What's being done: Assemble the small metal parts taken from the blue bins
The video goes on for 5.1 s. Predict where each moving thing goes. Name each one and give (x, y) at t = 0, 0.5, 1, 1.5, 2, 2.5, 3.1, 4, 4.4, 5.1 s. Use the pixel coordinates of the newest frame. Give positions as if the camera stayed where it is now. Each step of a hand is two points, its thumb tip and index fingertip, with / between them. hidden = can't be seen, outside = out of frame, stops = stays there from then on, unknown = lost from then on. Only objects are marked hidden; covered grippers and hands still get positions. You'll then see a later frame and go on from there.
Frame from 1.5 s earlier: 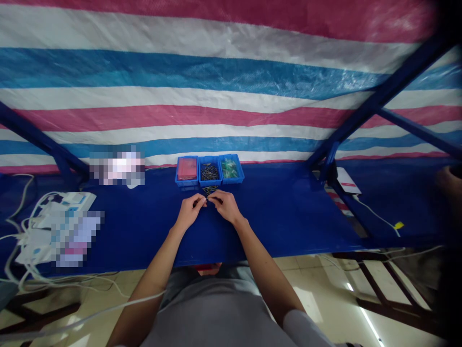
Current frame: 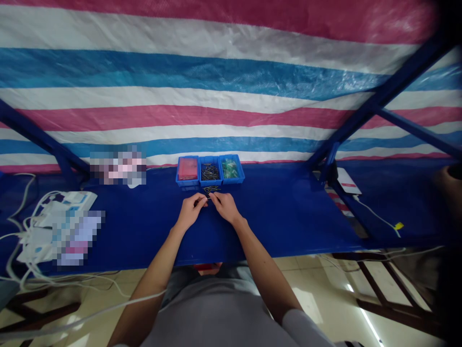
right hand: (210, 194)/(214, 205) (211, 197)/(210, 199) (212, 196)/(211, 195) (212, 197)/(210, 197) (210, 198)/(209, 198) stops

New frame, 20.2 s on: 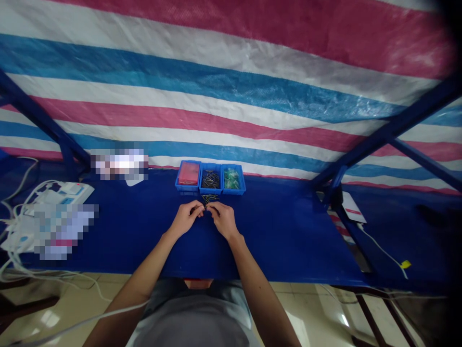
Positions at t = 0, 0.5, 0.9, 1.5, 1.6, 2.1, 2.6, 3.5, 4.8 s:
small metal clip: (205, 206) (207, 207) (205, 208) (217, 192) (219, 184) hidden hidden hidden hidden
right hand: (210, 208)/(204, 208) (211, 205)/(213, 217) (210, 208)/(208, 210) (221, 191)/(218, 193) (222, 185)/(220, 185) (217, 203)/(215, 203) (208, 208)/(208, 208) (210, 205)/(208, 205) (207, 208)/(204, 208)

